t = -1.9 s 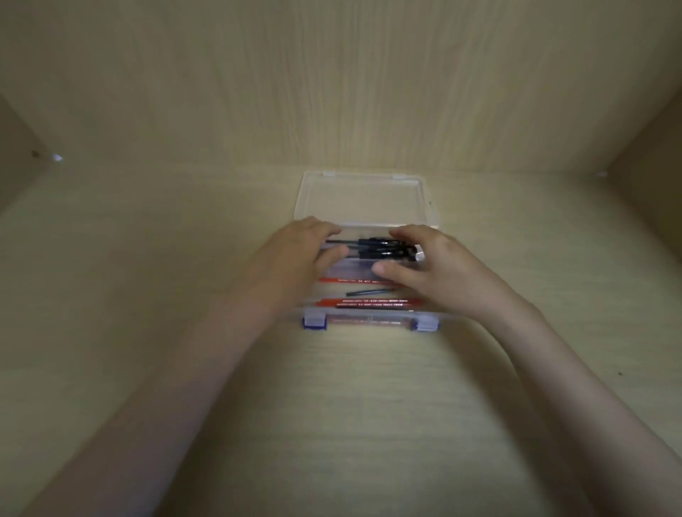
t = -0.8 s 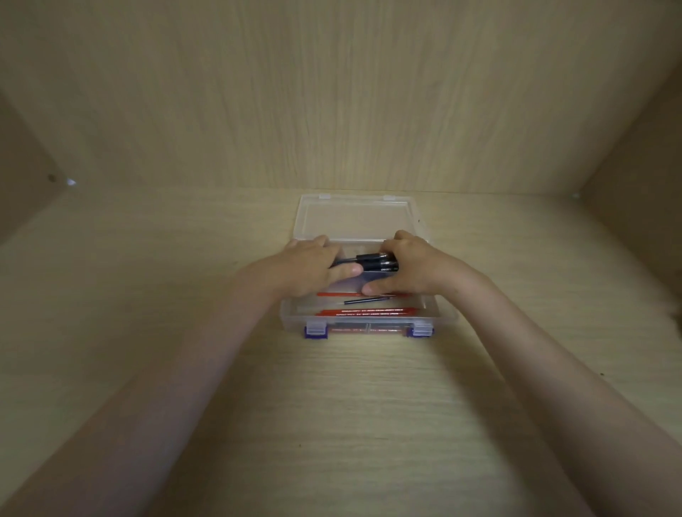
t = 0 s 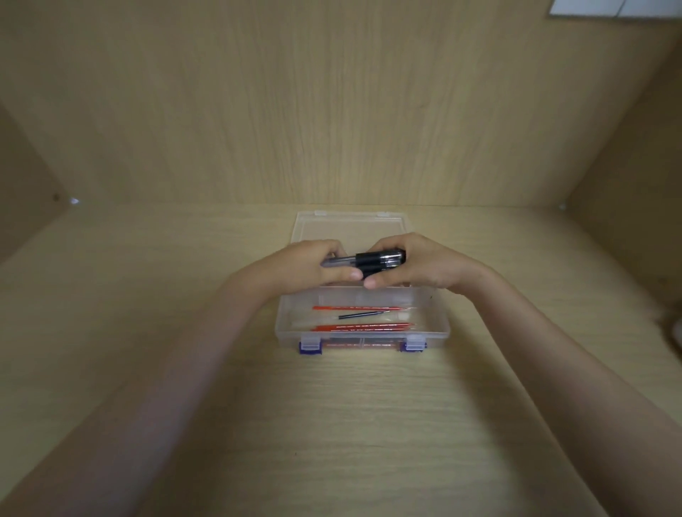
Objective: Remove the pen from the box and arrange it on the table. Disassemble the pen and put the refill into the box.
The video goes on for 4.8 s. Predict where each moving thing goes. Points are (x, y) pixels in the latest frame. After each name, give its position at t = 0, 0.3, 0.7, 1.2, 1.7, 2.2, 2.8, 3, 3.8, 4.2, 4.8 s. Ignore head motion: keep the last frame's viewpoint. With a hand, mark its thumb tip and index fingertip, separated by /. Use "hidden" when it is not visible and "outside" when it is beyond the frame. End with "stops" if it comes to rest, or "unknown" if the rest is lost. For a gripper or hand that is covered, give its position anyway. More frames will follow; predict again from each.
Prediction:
bunch of black pens: (360, 263) (373, 277) (369, 384) (360, 403) (365, 412) (375, 428) (371, 411) stops
black gel pen: hidden hidden hidden hidden hidden hidden (355, 331) (353, 334) (359, 346) (359, 351) (364, 351)
clear pen cap with black clip: hidden hidden hidden hidden hidden hidden (414, 342) (412, 344) (451, 389) (452, 423) (452, 423)
left hand: (362, 273)/(347, 269) (387, 294)/(364, 272) (380, 401)/(358, 375) (383, 425)/(359, 370) (371, 420)/(369, 363) (376, 437)/(379, 419) (404, 350)/(403, 312) (400, 336)/(396, 322) (392, 354)/(387, 334) (394, 357)/(390, 339) (397, 364)/(389, 333)
right hand: (363, 287)/(362, 270) (381, 308)/(378, 274) (378, 413)/(376, 356) (388, 401)/(373, 358) (394, 419)/(381, 362) (403, 493)/(410, 453) (404, 330)/(406, 316) (405, 333)/(400, 322) (449, 380)/(452, 377) (403, 358)/(395, 343) (400, 353)/(403, 340)

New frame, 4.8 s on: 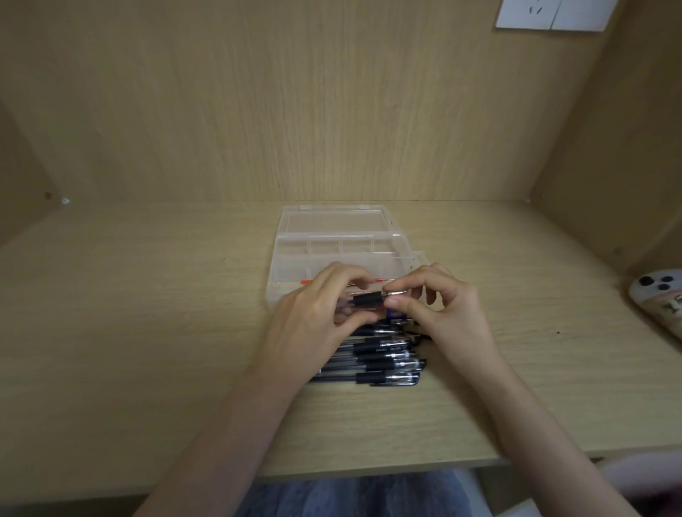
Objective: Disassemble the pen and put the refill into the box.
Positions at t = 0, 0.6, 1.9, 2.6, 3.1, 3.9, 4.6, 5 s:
black gel pen: (350, 302) (352, 295) (349, 295) (349, 293) (351, 296) (352, 300) (347, 287) (345, 290)
metal pen tip cone: (393, 295) (398, 289) (400, 290) (422, 344) stops
nearly empty pen refill: hidden hidden hidden hidden hidden (476, 305) (462, 356) (462, 356)
left hand: (380, 311)/(372, 282) (370, 299)/(368, 285) (368, 298)/(365, 286) (367, 296)/(365, 285) (372, 299)/(368, 287) (375, 303)/(371, 291) (362, 291)/(361, 278) (363, 293)/(360, 280)
right hand: (383, 303)/(385, 289) (391, 294)/(391, 285) (392, 300)/(391, 279) (416, 347)/(422, 343) (424, 312)/(419, 303) (471, 250)/(470, 260) (377, 278)/(385, 300) (369, 281)/(375, 301)

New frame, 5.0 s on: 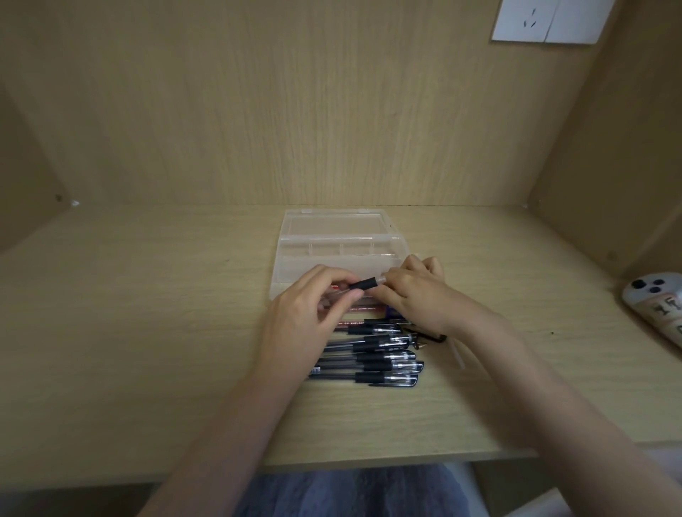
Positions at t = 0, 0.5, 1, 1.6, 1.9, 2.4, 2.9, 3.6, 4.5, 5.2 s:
black gel pen: (345, 289) (346, 289) (345, 289) (342, 284) (343, 285) (342, 288) (342, 293) (344, 297) (347, 300) (349, 304)
metal pen tip cone: (420, 346) (420, 346) (420, 346) (420, 346) (420, 346) (420, 346) (420, 346) (418, 345) (401, 288) (395, 296)
black ink pen refill: hidden hidden (385, 284) (422, 260) (420, 255) (416, 261) (375, 283) (384, 286) hidden hidden
left hand: (362, 292)/(359, 279) (361, 291)/(359, 281) (361, 291)/(359, 280) (354, 285)/(354, 274) (356, 288)/(354, 276) (357, 292)/(355, 281) (359, 295)/(357, 284) (364, 298)/(362, 285) (367, 304)/(363, 287) (372, 309)/(370, 293)
right hand: (368, 281)/(374, 301) (362, 294)/(379, 307) (374, 290)/(372, 284) (468, 230)/(463, 235) (472, 230)/(465, 233) (464, 236)/(456, 240) (403, 289)/(398, 269) (413, 353)/(414, 344) (393, 297)/(393, 285) (392, 290)/(393, 303)

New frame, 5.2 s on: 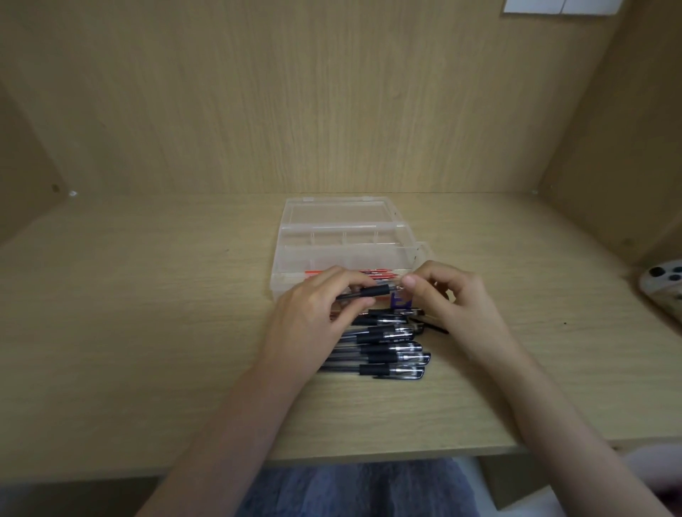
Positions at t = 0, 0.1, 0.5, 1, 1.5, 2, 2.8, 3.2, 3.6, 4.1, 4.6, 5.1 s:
black gel pen: (353, 294) (353, 294) (354, 294) (356, 294) (355, 296) (354, 296) (353, 297) (351, 295) (359, 301) (360, 301) (370, 287) (342, 229)
clear pen cap with black clip: (434, 326) (434, 326) (434, 326) (434, 326) (434, 326) (434, 326) (435, 298) (435, 290) (412, 295) (409, 296) (415, 281) (377, 228)
left hand: (376, 299)/(375, 282) (374, 298)/(373, 281) (374, 298)/(374, 282) (377, 299)/(376, 284) (378, 301)/(376, 285) (375, 298)/(376, 285) (377, 299)/(381, 282) (377, 298)/(379, 280) (378, 301)/(382, 287) (377, 301)/(383, 288) (381, 290)/(381, 274) (343, 231)/(353, 222)
right hand: (398, 278)/(398, 292) (406, 276)/(398, 280) (398, 286)/(397, 278) (399, 291)/(397, 291) (399, 293)/(395, 289) (433, 265)/(422, 279) (434, 304)/(431, 293) (436, 295)/(432, 284) (410, 301)/(405, 289) (403, 304)/(402, 293) (410, 291)/(413, 261) (434, 275)/(413, 293)

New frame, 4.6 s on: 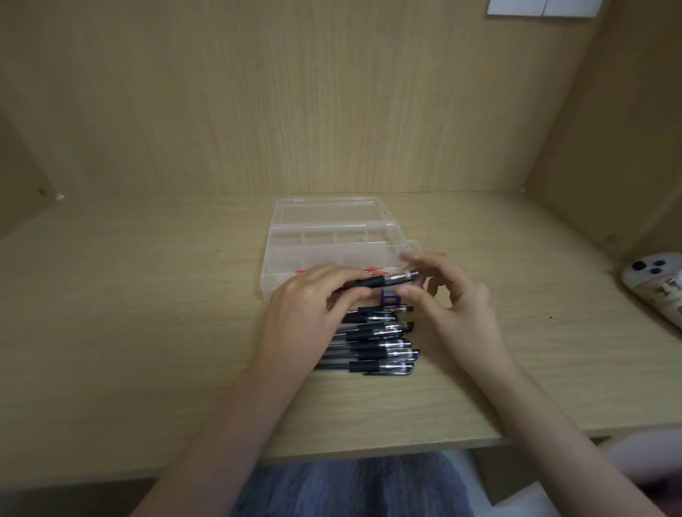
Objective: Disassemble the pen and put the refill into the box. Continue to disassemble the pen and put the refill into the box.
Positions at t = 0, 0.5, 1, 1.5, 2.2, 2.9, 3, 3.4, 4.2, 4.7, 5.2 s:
black gel pen: (357, 284) (331, 228) (335, 262) stops
clear pen cap with black clip: (402, 277) (365, 226) (373, 260) stops
black gel pen: hidden (345, 334) (345, 334) (347, 329) (344, 326) (347, 313) (345, 314) stops
left hand: (369, 288)/(370, 272) (333, 230)/(342, 222) (359, 242)/(373, 235) (369, 333)/(376, 319) (358, 337)/(370, 306) (389, 304)/(389, 302) (386, 305)/(387, 300) (390, 302)/(381, 306) (363, 318)/(364, 302) (375, 316)/(376, 301) (375, 314)/(376, 300)
right hand: (398, 287)/(400, 258) (421, 271)/(402, 289) (412, 277)/(399, 299) (395, 296)/(389, 311) (377, 331)/(372, 314) (377, 325)/(386, 308) (377, 323)/(384, 308) (377, 320)/(384, 309) (381, 315)/(377, 293) (381, 319)/(378, 305) (379, 316)/(380, 295)

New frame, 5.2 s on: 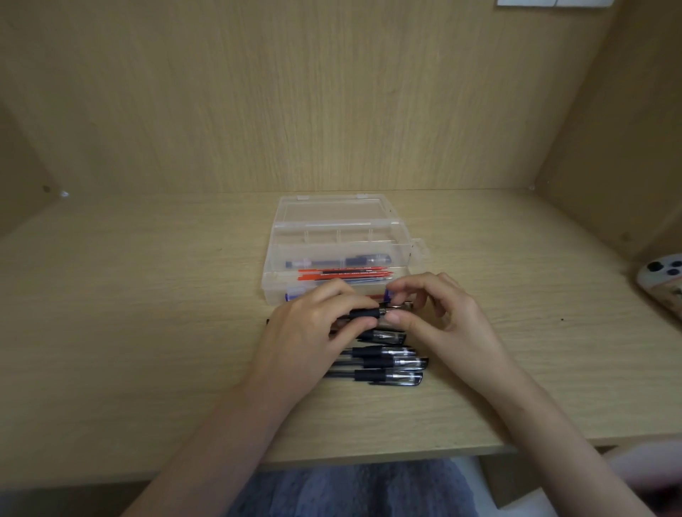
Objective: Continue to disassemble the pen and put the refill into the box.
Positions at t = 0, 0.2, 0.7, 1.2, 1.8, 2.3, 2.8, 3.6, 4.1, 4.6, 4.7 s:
black ink pen refill: hidden hidden hidden hidden hidden hidden (402, 307) (468, 314) (463, 358) stops
left hand: (379, 315)/(381, 301) (379, 315)/(380, 301) (379, 318)/(381, 302) (377, 317)/(380, 303) (367, 303)/(368, 293) (377, 312)/(378, 298) (378, 312)/(380, 300) (385, 321)/(392, 305) (387, 325)/(392, 307) (364, 299)/(367, 285) (366, 300)/(370, 287)
right hand: (383, 318)/(384, 295) (382, 320)/(384, 306) (382, 320)/(381, 304) (388, 318)/(384, 311) (393, 315)/(395, 311) (394, 314)/(389, 299) (398, 317)/(394, 308) (455, 266)/(455, 280) (439, 251)/(431, 258) (362, 273)/(372, 283) (362, 276)/(377, 284)

